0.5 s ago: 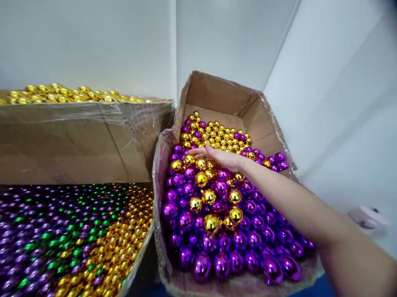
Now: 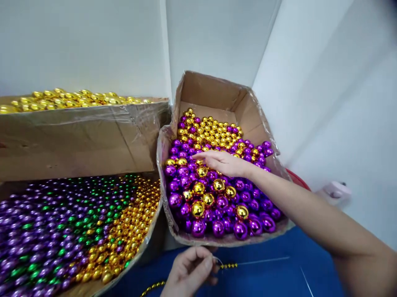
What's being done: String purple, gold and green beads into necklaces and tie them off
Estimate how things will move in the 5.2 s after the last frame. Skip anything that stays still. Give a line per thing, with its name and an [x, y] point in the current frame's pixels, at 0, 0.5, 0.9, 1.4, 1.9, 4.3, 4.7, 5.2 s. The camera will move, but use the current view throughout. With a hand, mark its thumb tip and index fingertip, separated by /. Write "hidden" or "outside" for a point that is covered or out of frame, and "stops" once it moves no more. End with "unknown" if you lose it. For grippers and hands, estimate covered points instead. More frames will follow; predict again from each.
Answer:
right hand: [205, 162]/[194, 160] [301, 252]/[292, 252] [261, 267]/[259, 256] outside outside outside outside outside

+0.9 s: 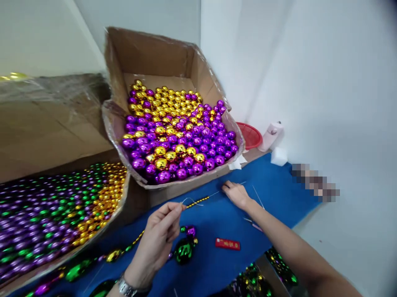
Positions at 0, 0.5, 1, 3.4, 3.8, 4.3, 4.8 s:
purple, gold and green bead necklace: [180, 246] [176, 255] [172, 273] [166, 283] [157, 274] [150, 287] [147, 287]
left hand: [180, 206]/[183, 212] [174, 204]/[177, 206] [200, 221]/[204, 227] [202, 233]/[203, 237] [188, 225]/[191, 222] [175, 244]/[193, 232] [175, 231]/[182, 217]
right hand: [221, 193]/[220, 188] [221, 205]/[220, 205] [199, 215]/[201, 212] [142, 233]/[142, 228] [199, 231]/[200, 235] [187, 218]/[180, 223] [188, 231]/[187, 236]

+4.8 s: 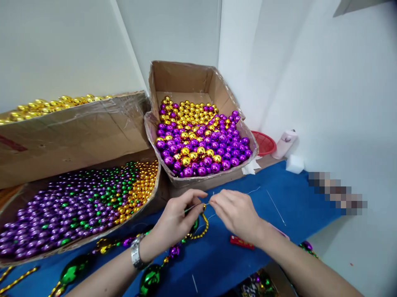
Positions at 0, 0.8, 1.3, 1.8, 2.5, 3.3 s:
purple, gold and green bead necklace: [183, 242] [184, 239] [185, 241] [183, 238] [167, 251] [165, 254]
left hand: [203, 205]/[208, 197] [200, 211]/[210, 205] [186, 209]/[185, 217] [186, 201]/[184, 210] [162, 226]/[158, 241] [183, 211]/[185, 219]
right hand: [212, 208]/[210, 215] [203, 213]/[203, 222] [211, 208]/[213, 215] [218, 199]/[217, 207] [201, 200]/[207, 214] [213, 193]/[209, 184]

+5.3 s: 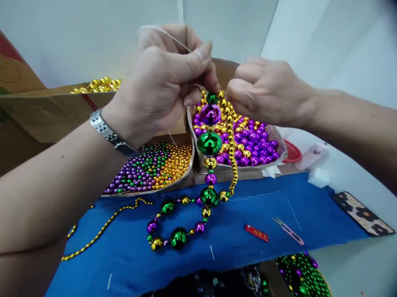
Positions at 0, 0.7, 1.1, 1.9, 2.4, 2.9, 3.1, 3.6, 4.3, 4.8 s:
purple, gold and green bead necklace: [210, 186] [209, 190] [210, 192] [211, 191] [209, 192] [212, 188] [213, 187] [209, 194] [211, 195] [216, 212]
left hand: [218, 50]/[207, 64] [246, 125]/[241, 133] [246, 121]/[242, 128] [240, 120]/[235, 125] [239, 121]/[233, 124] [236, 124]/[233, 131] [231, 128]/[228, 134] [231, 158]/[222, 165] [226, 164]/[222, 170] [227, 198]/[226, 204]

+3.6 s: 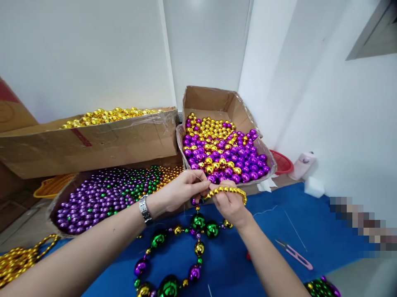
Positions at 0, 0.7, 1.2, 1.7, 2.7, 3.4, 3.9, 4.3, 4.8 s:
purple, gold and green bead necklace: [198, 224] [201, 225] [207, 246] [202, 242] [202, 242] [203, 237] [203, 238] [203, 235] [204, 240]
left hand: [216, 184]/[208, 191] [213, 190]/[210, 197] [218, 227]/[218, 233] [212, 222]/[211, 229] [209, 222]/[208, 224] [208, 222]/[209, 229] [212, 227]/[215, 224] [197, 215]/[198, 223] [199, 216]/[199, 225]
right hand: [214, 195]/[204, 194] [218, 224]/[214, 205] [225, 215]/[219, 215] [220, 217]/[214, 211] [220, 216]/[218, 218] [213, 215]/[212, 213] [214, 217]/[213, 225] [228, 214]/[227, 221] [230, 220]/[229, 231]

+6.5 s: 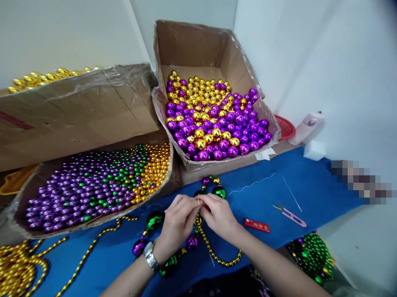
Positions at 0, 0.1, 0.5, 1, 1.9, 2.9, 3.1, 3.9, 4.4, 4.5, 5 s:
purple, gold and green bead necklace: [197, 226] [197, 226] [197, 224] [198, 224] [197, 220] [216, 223] [216, 224] [219, 225] [219, 223] [219, 223] [223, 220]
pink thread snips: [291, 216] [291, 216] [291, 216] [291, 216] [291, 216] [286, 208] [284, 208] [237, 207] [251, 197] [262, 197] [274, 203]
red lighter: [257, 225] [257, 225] [257, 225] [257, 225] [257, 225] [257, 225] [257, 225] [257, 225] [257, 225] [257, 225] [264, 209]
left hand: [200, 211]/[206, 205] [199, 211]/[205, 205] [199, 204]/[199, 204] [198, 198]/[195, 206] [225, 218]/[221, 199] [223, 209]/[223, 195] [222, 209]/[222, 194] [229, 216]/[229, 199] [228, 214]/[228, 195] [226, 212]/[225, 190] [230, 211]/[225, 181]
right hand: [201, 206]/[193, 201] [201, 204]/[193, 202] [212, 205]/[213, 209] [227, 196]/[230, 204] [214, 192]/[213, 199] [292, 213]/[283, 206] [286, 213]/[282, 207] [234, 209]/[228, 211] [249, 199]/[244, 198] [258, 199]/[255, 196] [257, 221]/[252, 213]

